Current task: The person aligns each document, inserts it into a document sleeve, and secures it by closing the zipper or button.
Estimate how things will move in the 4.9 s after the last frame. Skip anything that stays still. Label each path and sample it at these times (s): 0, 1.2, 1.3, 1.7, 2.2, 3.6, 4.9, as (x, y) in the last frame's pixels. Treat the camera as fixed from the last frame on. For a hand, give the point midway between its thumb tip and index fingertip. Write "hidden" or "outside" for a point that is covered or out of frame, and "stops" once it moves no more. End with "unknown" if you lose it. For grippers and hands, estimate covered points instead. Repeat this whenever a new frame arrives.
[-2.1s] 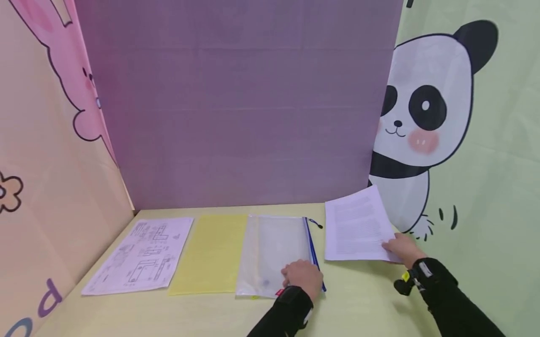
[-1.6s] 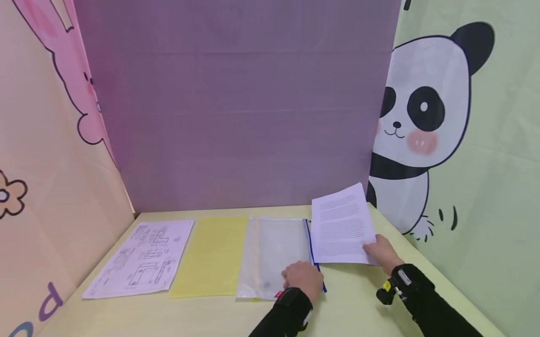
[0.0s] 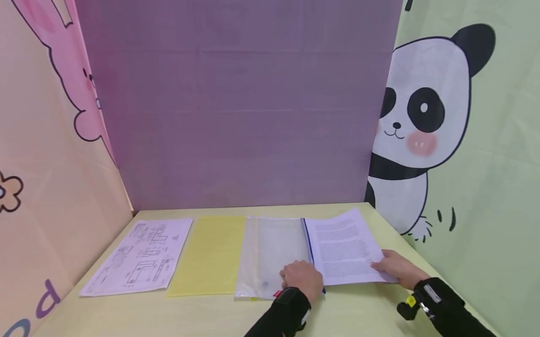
white printed text document: (346, 249) (355, 244) (355, 243) (349, 239) (343, 244) (323, 252) (319, 253)
right hand: (374, 260) (383, 258) (383, 258) (378, 253) (372, 258) (350, 264) (360, 268)

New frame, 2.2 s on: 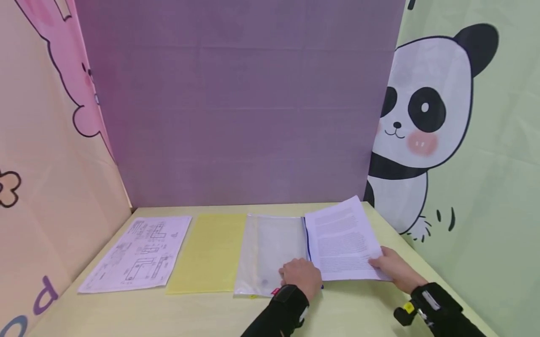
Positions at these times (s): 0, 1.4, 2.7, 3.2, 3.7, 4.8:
white printed text document: (342, 242) (322, 250) (318, 251) (313, 251) (305, 250) (304, 251)
right hand: (371, 257) (349, 262) (358, 267) (353, 267) (344, 267) (342, 266)

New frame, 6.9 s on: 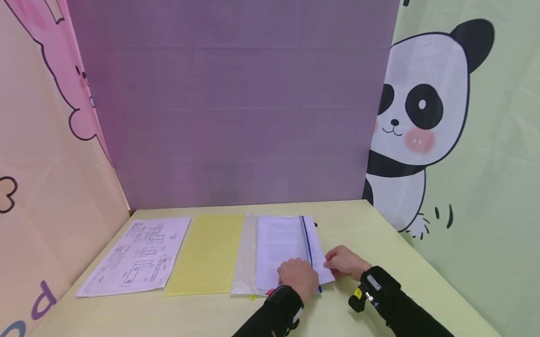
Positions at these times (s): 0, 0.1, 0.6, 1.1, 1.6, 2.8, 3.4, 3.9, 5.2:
white printed text document: (289, 251) (289, 251) (283, 251) (282, 251) (275, 252) (275, 252) (283, 250) (293, 252) (299, 253)
clear document sleeve with blue zipper: (273, 253) (273, 253) (274, 253) (274, 253) (273, 253) (275, 253) (284, 251) (294, 253) (299, 254)
left hand: (308, 273) (308, 273) (308, 273) (308, 274) (310, 274) (307, 278) (302, 287) (296, 286) (294, 285)
right hand: (325, 266) (324, 266) (319, 266) (320, 265) (313, 265) (315, 271) (330, 262) (348, 246) unknown

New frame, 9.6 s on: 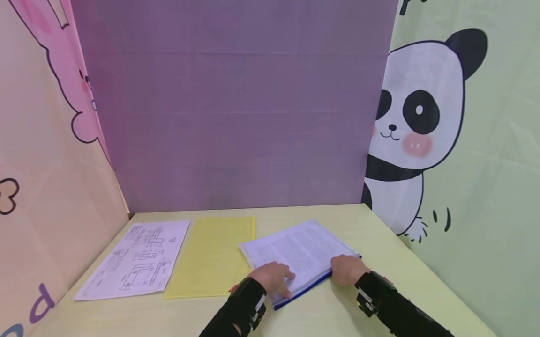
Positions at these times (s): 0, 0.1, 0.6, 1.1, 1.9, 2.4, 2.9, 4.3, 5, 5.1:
white printed text document: (299, 256) (299, 257) (298, 256) (298, 256) (296, 255) (297, 255) (296, 255) (286, 254) stops
clear document sleeve with blue zipper: (299, 257) (299, 258) (298, 257) (298, 257) (296, 256) (296, 256) (296, 256) (287, 255) stops
left hand: (295, 287) (295, 287) (295, 286) (296, 286) (297, 285) (297, 285) (297, 285) (292, 285) (287, 276) (287, 278)
right hand: (339, 274) (339, 274) (339, 272) (331, 276) (328, 274) (320, 281) (319, 281) (322, 275) (326, 265) (327, 264)

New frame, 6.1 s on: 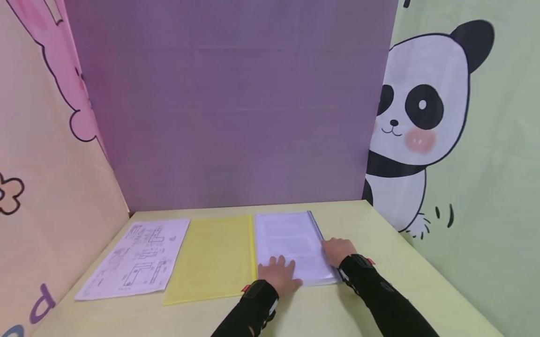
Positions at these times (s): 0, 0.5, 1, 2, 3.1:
right hand: (331, 251) (332, 256) (334, 261) (337, 267) (339, 272)

